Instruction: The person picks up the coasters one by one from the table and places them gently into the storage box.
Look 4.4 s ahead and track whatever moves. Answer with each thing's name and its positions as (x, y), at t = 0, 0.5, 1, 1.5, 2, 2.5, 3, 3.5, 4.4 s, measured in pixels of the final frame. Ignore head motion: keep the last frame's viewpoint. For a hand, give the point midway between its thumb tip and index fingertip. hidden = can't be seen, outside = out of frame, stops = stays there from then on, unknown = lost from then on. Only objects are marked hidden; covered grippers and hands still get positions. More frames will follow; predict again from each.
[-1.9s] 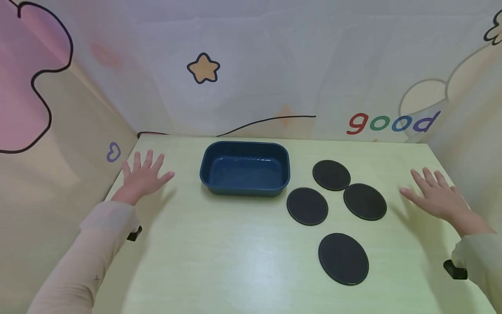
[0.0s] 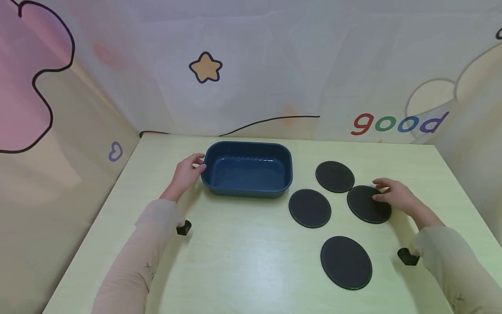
black round coaster: (369, 204) (369, 204) (368, 205) (368, 205) (370, 204) (366, 196) (331, 182) (294, 175) (253, 165)
right hand: (366, 187) (364, 190) (366, 192) (367, 192) (372, 189) (373, 181) (343, 171) (308, 165) (269, 157)

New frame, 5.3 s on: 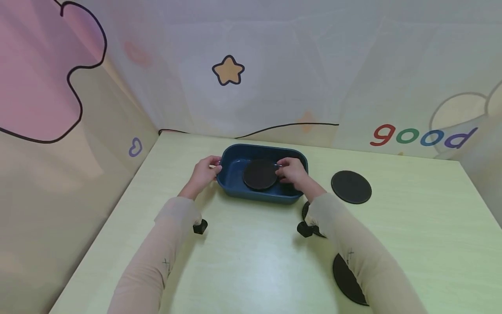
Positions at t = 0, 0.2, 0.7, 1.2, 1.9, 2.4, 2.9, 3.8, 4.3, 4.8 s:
black round coaster: (314, 220) (314, 220) (314, 220) (314, 220) (314, 220) (314, 220) (326, 217) (327, 219) (329, 220) (329, 214)
right hand: (277, 167) (279, 167) (297, 167) (313, 175) (319, 191) (319, 198) (318, 200) (322, 200) (329, 197) (331, 193)

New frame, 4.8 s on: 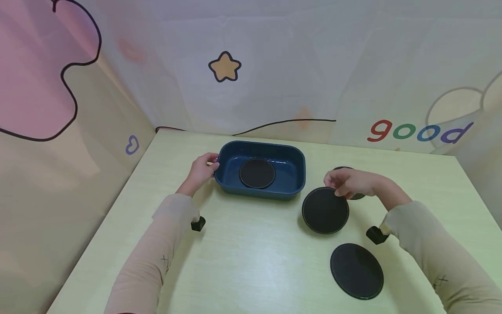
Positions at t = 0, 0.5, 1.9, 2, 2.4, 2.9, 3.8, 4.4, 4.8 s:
black round coaster: (325, 210) (306, 196) (261, 166) (260, 166) (257, 169) stops
right hand: (328, 189) (314, 179) (278, 159) (276, 159) (273, 163) (274, 164) (286, 157) (311, 158) (324, 160)

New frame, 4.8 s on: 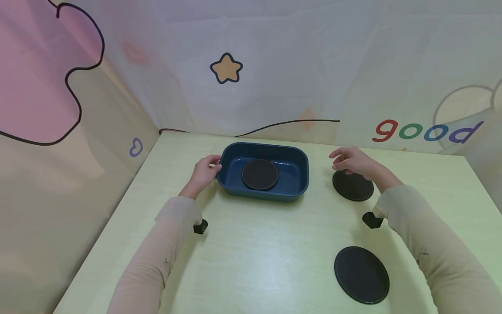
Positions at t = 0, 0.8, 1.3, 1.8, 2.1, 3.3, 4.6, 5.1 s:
black round coaster: (353, 185) (353, 185) (353, 184) (352, 190) (352, 193) (353, 192) (338, 181) (316, 170)
right hand: (328, 161) (345, 169) (347, 173) (347, 179) (348, 182) (351, 180) (343, 164) (325, 156)

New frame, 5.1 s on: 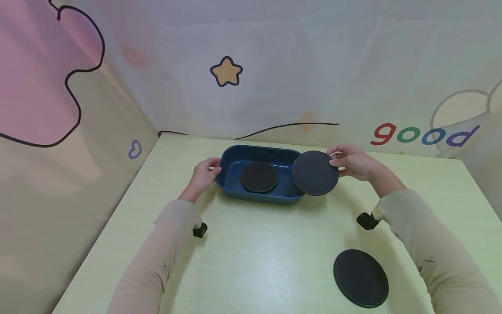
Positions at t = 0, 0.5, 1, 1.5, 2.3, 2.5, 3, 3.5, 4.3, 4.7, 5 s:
black round coaster: (315, 173) (290, 167) (270, 168) (262, 171) (260, 175) stops
right hand: (324, 159) (303, 155) (284, 158) (276, 161) (274, 166) (274, 167) (279, 166) (293, 174) (324, 203) (336, 218) (342, 231)

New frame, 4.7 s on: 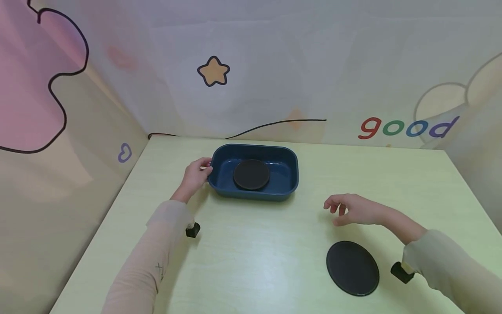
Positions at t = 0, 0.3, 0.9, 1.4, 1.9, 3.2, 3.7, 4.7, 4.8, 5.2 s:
black round coaster: (353, 269) (353, 269) (353, 269) (355, 269) (355, 269) (341, 258) (315, 231) (270, 185) (266, 182) (255, 173)
right hand: (326, 212) (332, 224) (336, 236) (339, 240) (342, 240) (341, 230) (323, 210) (289, 174) (285, 173) (276, 166)

